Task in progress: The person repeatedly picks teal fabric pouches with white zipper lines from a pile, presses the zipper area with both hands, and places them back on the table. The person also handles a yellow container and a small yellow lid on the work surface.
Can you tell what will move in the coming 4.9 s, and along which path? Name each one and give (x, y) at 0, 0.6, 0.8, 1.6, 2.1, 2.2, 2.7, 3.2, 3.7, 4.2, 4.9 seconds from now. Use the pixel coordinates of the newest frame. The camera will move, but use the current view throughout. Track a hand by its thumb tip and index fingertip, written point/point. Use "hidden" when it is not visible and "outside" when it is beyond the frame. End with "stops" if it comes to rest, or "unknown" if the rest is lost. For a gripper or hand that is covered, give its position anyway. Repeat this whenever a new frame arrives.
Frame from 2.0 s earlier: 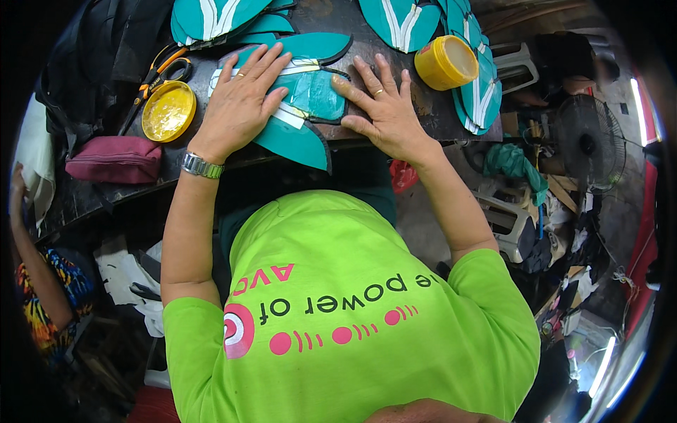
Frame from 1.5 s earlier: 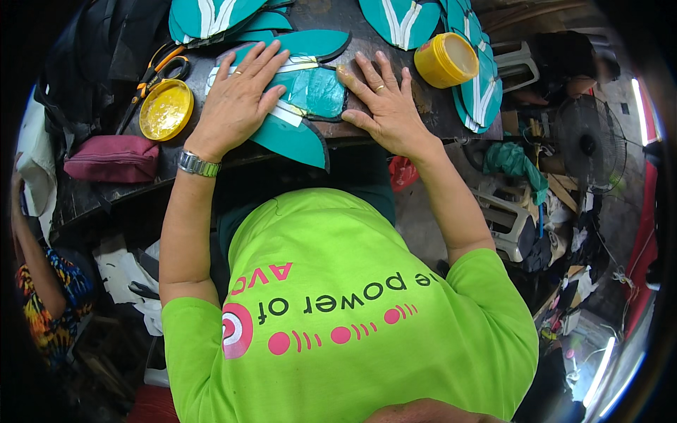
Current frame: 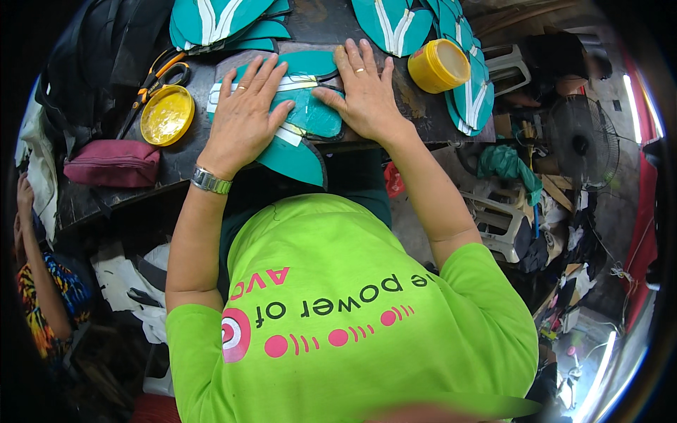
teal fabric piece with white zippers: (284, 106) (283, 105) (282, 106) (274, 68) stops
left hand: (287, 103)/(282, 64) (277, 100)/(266, 63) (275, 97)/(263, 64) (277, 58)/(272, 36) (277, 60)/(274, 42) (278, 59)/(274, 41) (278, 59)/(273, 45) (277, 59)/(272, 46) (289, 103)/(288, 94) (291, 96)/(289, 93) (260, 88)/(259, 80)
right hand: (315, 92)/(338, 48) (306, 96)/(330, 44) (292, 108)/(305, 52) (299, 142)/(303, 89) (308, 152)/(296, 103) (316, 159)/(302, 115) (323, 149)/(320, 101) (332, 164)/(342, 114) (314, 158)/(316, 103) (315, 167)/(314, 107) (317, 165)/(319, 105)

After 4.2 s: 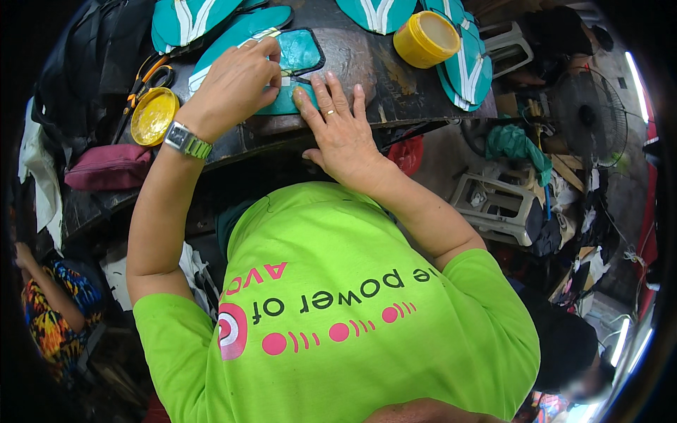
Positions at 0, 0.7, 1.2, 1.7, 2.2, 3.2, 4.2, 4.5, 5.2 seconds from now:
teal fabric piece with white zippers: (259, 60) (261, 59) (256, 63) (259, 61) (253, 66) outside outside outside hidden
teal fabric piece with white zippers: (195, 13) (195, 13) (195, 13) (195, 13) (195, 13) (195, 13) (195, 13) (195, 13) (290, 52)
left hand: (272, 84)/(270, 81) (239, 80)/(237, 71) (147, 133)/(152, 131) (197, 82)/(197, 70) (201, 76)/(189, 48) (286, 102)/(286, 81) (284, 107)/(282, 85) (242, 21)/(228, 6) (200, 89)/(220, 60)
right hand: (305, 153)/(297, 93) (307, 151)/(302, 90) (301, 126)/(276, 88) (321, 142)/(321, 90) (295, 151)/(288, 95) (417, 6)/outside outside (437, 40)/(425, 31) (423, 94)/(443, 100)

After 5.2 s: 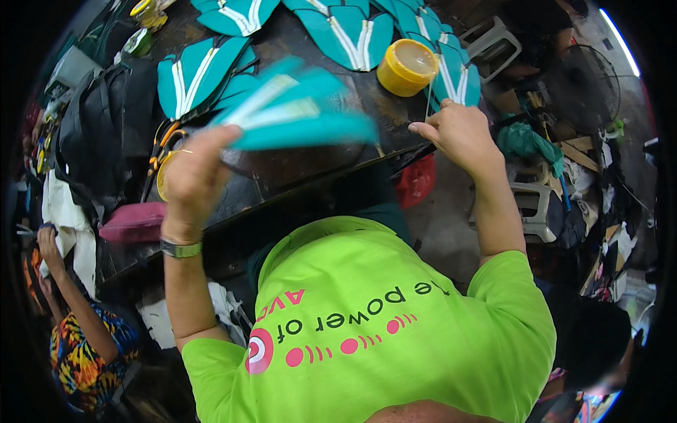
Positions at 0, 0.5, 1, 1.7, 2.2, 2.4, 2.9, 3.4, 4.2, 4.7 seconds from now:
teal fabric piece with white zippers: (286, 108) (299, 149) (306, 147) (310, 147) (303, 134) (303, 133) (300, 132) stops
left hand: (214, 152)/(226, 127) (283, 159)/(271, 152) (300, 152)/(307, 120) (305, 150)/(304, 116) (291, 130)/(290, 101) stops
right hand: (413, 122)/(434, 122) (358, 112)/(334, 110) (336, 134)/(351, 93) (329, 154)/(341, 99) (320, 154)/(321, 107) (313, 150)/(313, 100) (329, 176)/(310, 145) (330, 170)/(315, 130) (348, 146)/(338, 117) (346, 181)/(335, 143)

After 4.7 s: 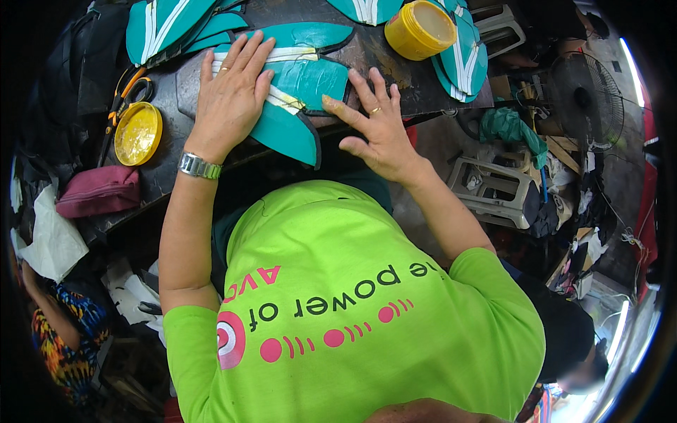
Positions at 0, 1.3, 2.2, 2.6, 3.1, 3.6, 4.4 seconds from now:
teal fabric piece with white zippers: (284, 78) (284, 79) (290, 61) (290, 59) (286, 59) (251, 71) (259, 67)
left hand: (266, 73)/(269, 41) (267, 72)/(269, 40) (274, 64)/(273, 30) (276, 64)/(272, 29) (267, 54)/(261, 17) (222, 77)/(208, 49) (228, 83)/(225, 67)
right hand: (335, 144)/(326, 99) (323, 149)/(338, 88) (297, 140)/(303, 74) (315, 156)/(302, 115) (331, 132)/(324, 98) (341, 119)/(341, 83) (308, 142)/(320, 76)

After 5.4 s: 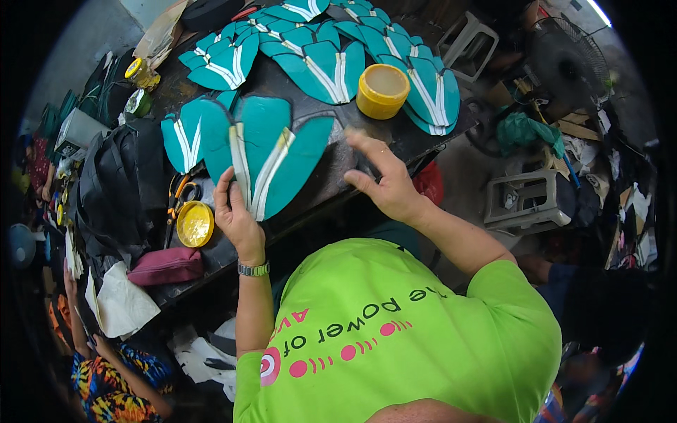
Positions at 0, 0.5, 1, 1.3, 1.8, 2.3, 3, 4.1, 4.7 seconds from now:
teal fabric piece with white zippers: (261, 151) (296, 98) (324, 10) (327, 15) (323, 15) (323, 15) hidden hidden hidden
teal fabric piece with white zippers: (189, 133) (189, 133) (189, 133) (189, 133) (189, 133) (189, 133) (214, 118) (274, 163) (275, 174)
left hand: (233, 183)/(230, 169) (301, 167)/(296, 147) (316, 192)/(316, 183) (318, 195)/(317, 185) (316, 190)/(315, 181) (238, 141)/(233, 134) (207, 133)/(204, 125) (273, 168)/(265, 143) (271, 179)/(269, 152)
right hand: (344, 182)/(350, 127) (340, 99)/(370, 49) (347, 4)/outside (354, 8)/outside (382, 24)/(375, 49) (393, 79)/(398, 74) (369, 166)/(370, 150) (294, 168)/(277, 139) (316, 178)/(294, 150)

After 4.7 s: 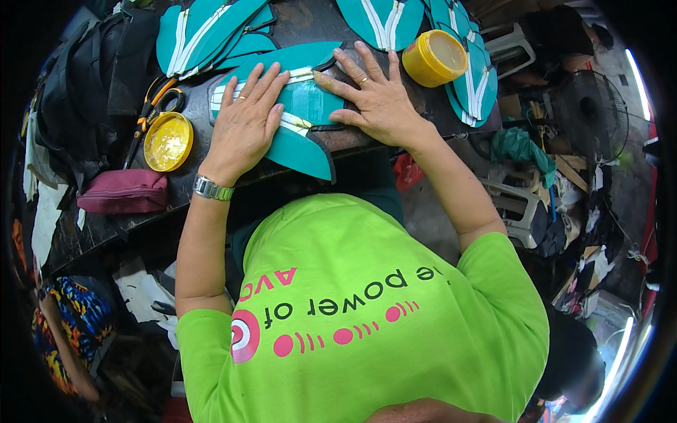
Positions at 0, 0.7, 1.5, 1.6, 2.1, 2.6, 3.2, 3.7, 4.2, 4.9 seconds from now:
teal fabric piece with white zippers: (286, 102) (286, 108) (288, 107) (288, 110) (289, 115) (289, 114) (286, 114) (289, 113) (279, 70) (276, 73)
right hand: (330, 120)/(315, 81) (345, 126)/(330, 94) (341, 157)/(323, 124) (360, 135)/(334, 128) (316, 112)/(335, 60) (321, 100)/(337, 51) (323, 116)/(316, 94) (448, 46)/(455, 44) (387, 103)/(387, 78) (324, 165)/(305, 125)

